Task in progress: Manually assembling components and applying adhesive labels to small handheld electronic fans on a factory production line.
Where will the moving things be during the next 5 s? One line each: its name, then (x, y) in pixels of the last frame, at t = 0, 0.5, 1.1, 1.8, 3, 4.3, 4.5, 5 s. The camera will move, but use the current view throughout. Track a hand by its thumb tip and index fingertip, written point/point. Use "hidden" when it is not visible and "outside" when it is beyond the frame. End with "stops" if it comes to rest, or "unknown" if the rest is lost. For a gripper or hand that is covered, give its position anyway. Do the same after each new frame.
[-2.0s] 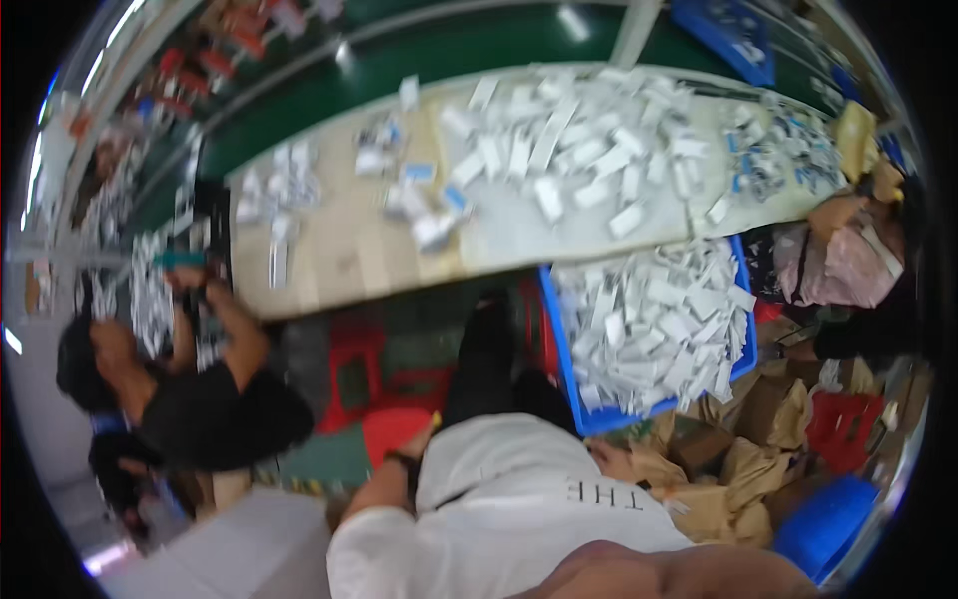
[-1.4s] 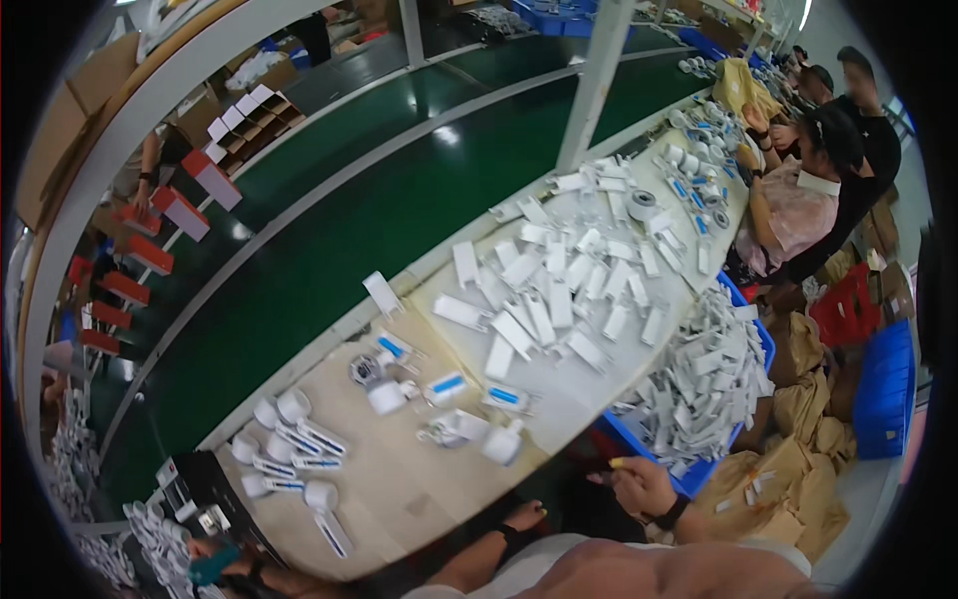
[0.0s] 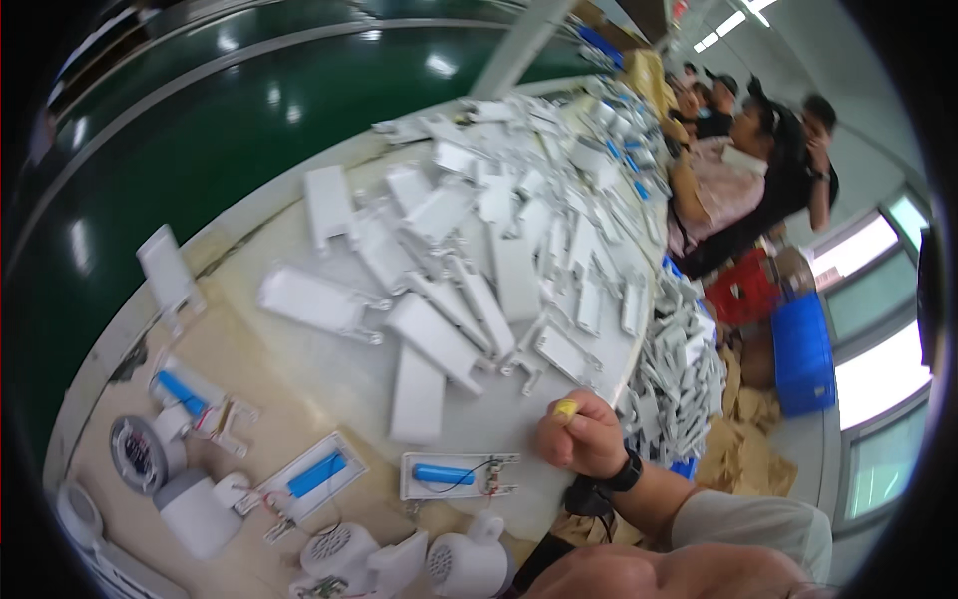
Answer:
left hand: (584, 572)/(578, 567) (603, 551)/(596, 547) (563, 510)/(555, 504) (406, 510)/(399, 499) (392, 581)/(372, 568) (415, 552)/(378, 524) (429, 574)/(405, 551) outside
right hand: (574, 420)/(560, 418) (578, 410)/(564, 405) (538, 410)/(522, 405) (526, 388)/(511, 383) (566, 347)/(532, 334) (543, 337)/(513, 323) (545, 336)/(517, 322) (543, 359)/(520, 350)

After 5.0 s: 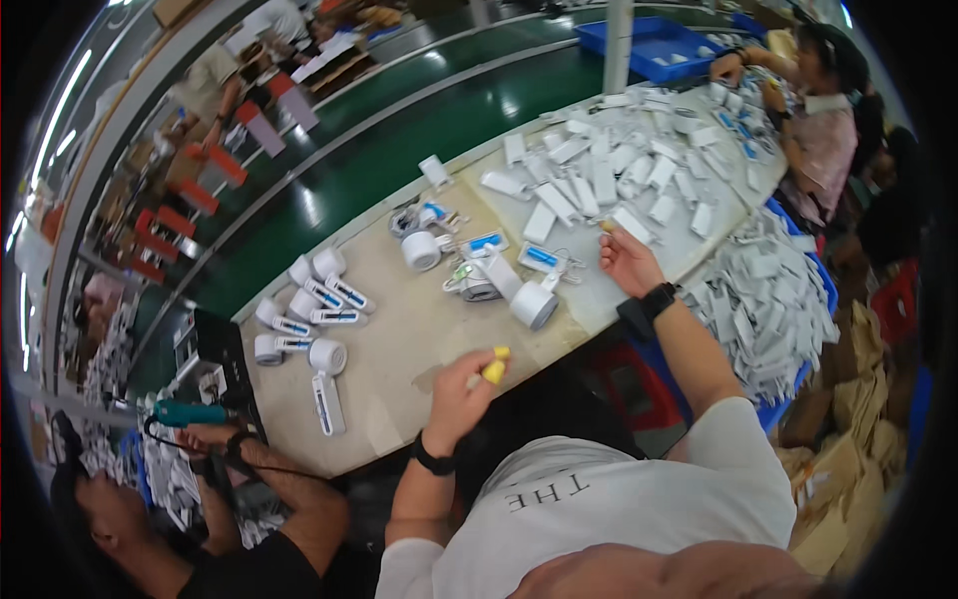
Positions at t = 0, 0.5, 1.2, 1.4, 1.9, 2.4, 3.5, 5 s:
white handheld fan with open battery handle: (537, 298) (537, 298) (530, 272) (521, 274) (460, 297) (450, 306) (492, 245) (403, 254)
white handheld fan with exposed green circuit board: (484, 277) (484, 277) (471, 287) (439, 285) (393, 291) stops
left hand: (496, 370)/(502, 356) (82, 261)/(89, 230) (553, 300)/(545, 265) (515, 291)/(515, 261) (517, 296)/(507, 263) (505, 297)/(494, 260) (494, 274)/(474, 236) (415, 254)/(416, 239)
right hand: (619, 233)/(606, 226) (613, 109)/(586, 93) (525, 200)/(516, 196) (509, 196)/(499, 192) (509, 216)/(498, 213) (508, 230)/(499, 229) (500, 246)/(485, 236) (494, 273)/(473, 222)

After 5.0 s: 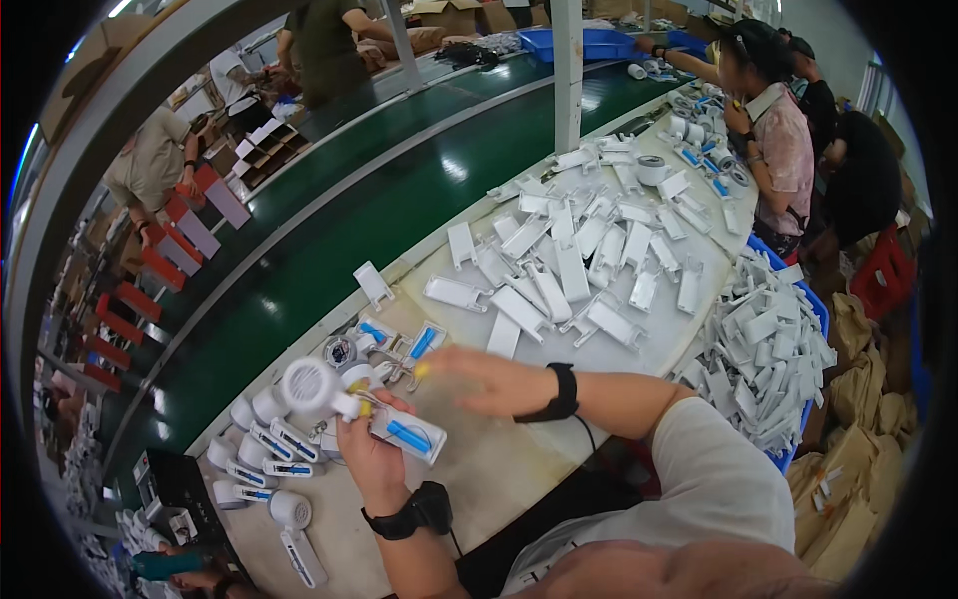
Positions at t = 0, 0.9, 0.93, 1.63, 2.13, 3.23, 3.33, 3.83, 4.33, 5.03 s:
white handheld fan with open battery handle: (347, 404) (457, 374) (458, 370) (450, 355) (443, 370) (450, 377) (456, 382) (463, 388) (410, 387) (390, 403)
white plastic handle cover: (573, 274) (573, 274) (573, 274) (573, 274) (573, 274) (573, 274) (573, 274) (573, 274) (567, 258) (558, 239)
left hand: (360, 404)/(359, 382) (436, 395)/(452, 380) (440, 394)/(454, 378) (429, 395)/(437, 382) (438, 398)/(438, 388) (455, 402)/(448, 396) (468, 411)/(459, 403) (476, 417)/(461, 411) (414, 399)/(429, 387) (410, 403)/(397, 384)
right hand: (457, 413)/(423, 359) (464, 358)/(442, 296) (464, 353)/(444, 293) (473, 353)/(446, 301) (476, 379)/(444, 306) (474, 376)/(439, 319) (476, 381)/(439, 331) (474, 391)/(438, 348) (509, 265)/(516, 237) (560, 264)/(558, 239)

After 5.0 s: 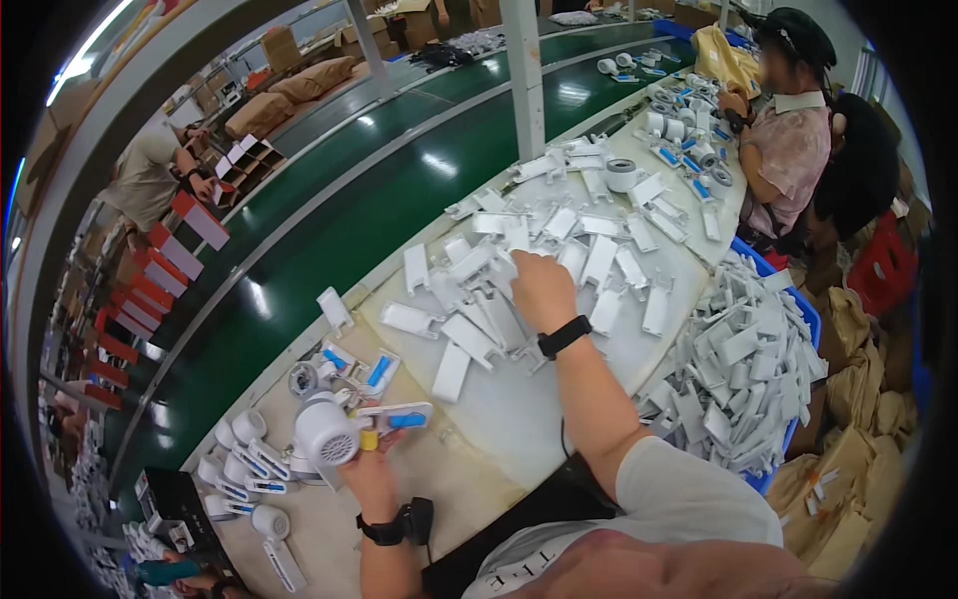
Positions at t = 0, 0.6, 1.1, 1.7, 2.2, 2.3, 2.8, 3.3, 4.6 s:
white handheld fan with open battery handle: (347, 428) (339, 431) (349, 427) (339, 370) (298, 371) (301, 373) (320, 383) (319, 383) (293, 403)
white plastic handle cover: (516, 258) (487, 263) (464, 297) (451, 295) (348, 387) (352, 431) (365, 343) (359, 375) (343, 393)
left hand: (365, 429)/(355, 410) (357, 430)/(338, 407) (369, 427)/(355, 407) (356, 377)/(352, 352) (309, 373)/(307, 350) (313, 380)/(315, 356) (334, 384)/(328, 361) (329, 382)/(323, 361) (318, 393)/(303, 372)
right hand: (519, 283)/(517, 257) (498, 274)/(498, 260) (451, 333)/(447, 281) (446, 323)/(448, 271) (366, 392)/(332, 363) (368, 416)/(333, 409) (377, 368)/(354, 319) (380, 384)/(342, 348) (360, 395)/(336, 335)

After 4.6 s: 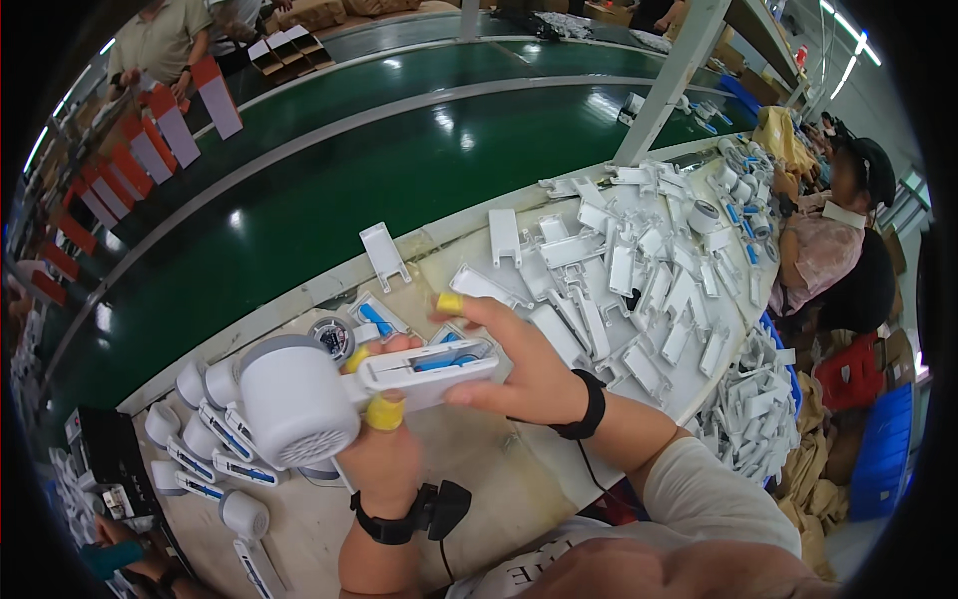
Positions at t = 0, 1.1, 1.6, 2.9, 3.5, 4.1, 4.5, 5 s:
white handheld fan with open battery handle: (347, 389) (334, 391) (319, 392) (376, 372) (386, 372) (400, 374) (395, 370) (391, 370)
white plastic handle cover: (431, 388) (420, 416) (404, 404) (437, 415) (441, 418) (461, 420) (450, 423) (442, 426)
left hand: (397, 383)/(367, 343) (359, 400)/(347, 347) (344, 391)/(330, 341) (392, 379)/(387, 343) (400, 380)/(401, 347) (416, 379)/(413, 347) (405, 377)/(410, 348) (398, 382)/(407, 349)
right hand: (454, 393)/(447, 305) (445, 438)/(436, 407) (509, 345)/(489, 266) (696, 234)/(735, 174) (839, 301)/(844, 288) (759, 268)/(785, 194) (815, 265)/(813, 241) (839, 297)/(839, 274)

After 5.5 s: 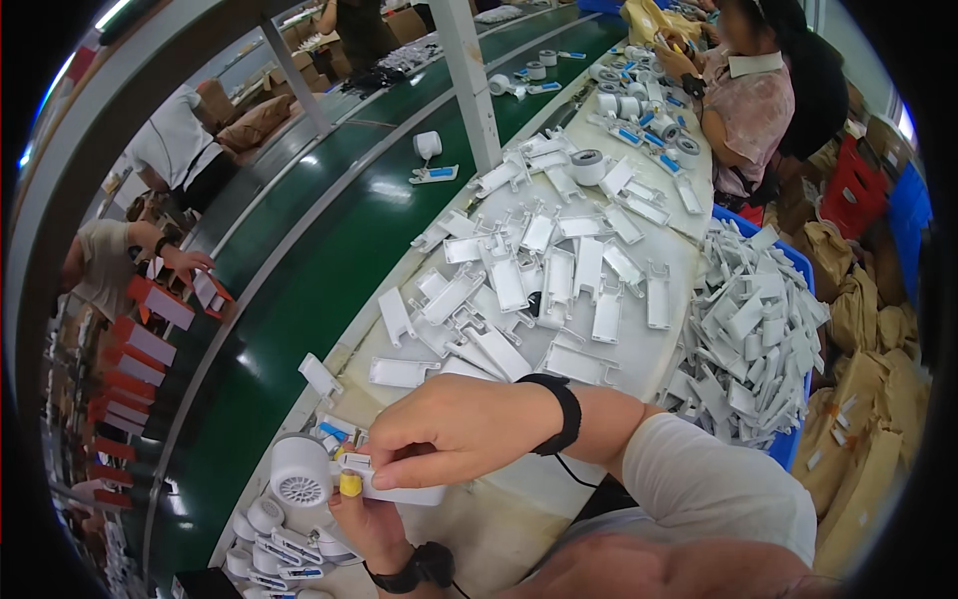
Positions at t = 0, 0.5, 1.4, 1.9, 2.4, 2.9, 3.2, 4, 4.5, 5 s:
white handheld fan with open battery handle: (334, 472) (306, 485) (293, 494) (294, 496) (299, 498) (300, 501) (299, 506) (320, 509) (327, 524) (281, 539)
white plastic handle cover: (404, 491) (371, 490) (345, 491) (345, 490) (347, 491) (350, 493) (345, 488) (360, 493) (365, 503) (337, 519)
left hand: (346, 473)/(340, 446) (323, 480)/(309, 451) (304, 491)/(283, 463) (306, 491)/(288, 460) (309, 494)/(287, 465) (311, 498)/(293, 468) (315, 499)/(290, 473) (345, 505)/(315, 469) (345, 515)/(326, 465) (278, 542)/(272, 494)
right hand: (393, 481)/(396, 474) (367, 478)/(349, 450) (362, 495)/(342, 450) (360, 492)/(341, 447) (360, 486)/(347, 455) (365, 488)/(361, 461) (366, 492)/(353, 461) (371, 505)/(346, 471) (377, 520)/(350, 483) (364, 523)/(356, 496)

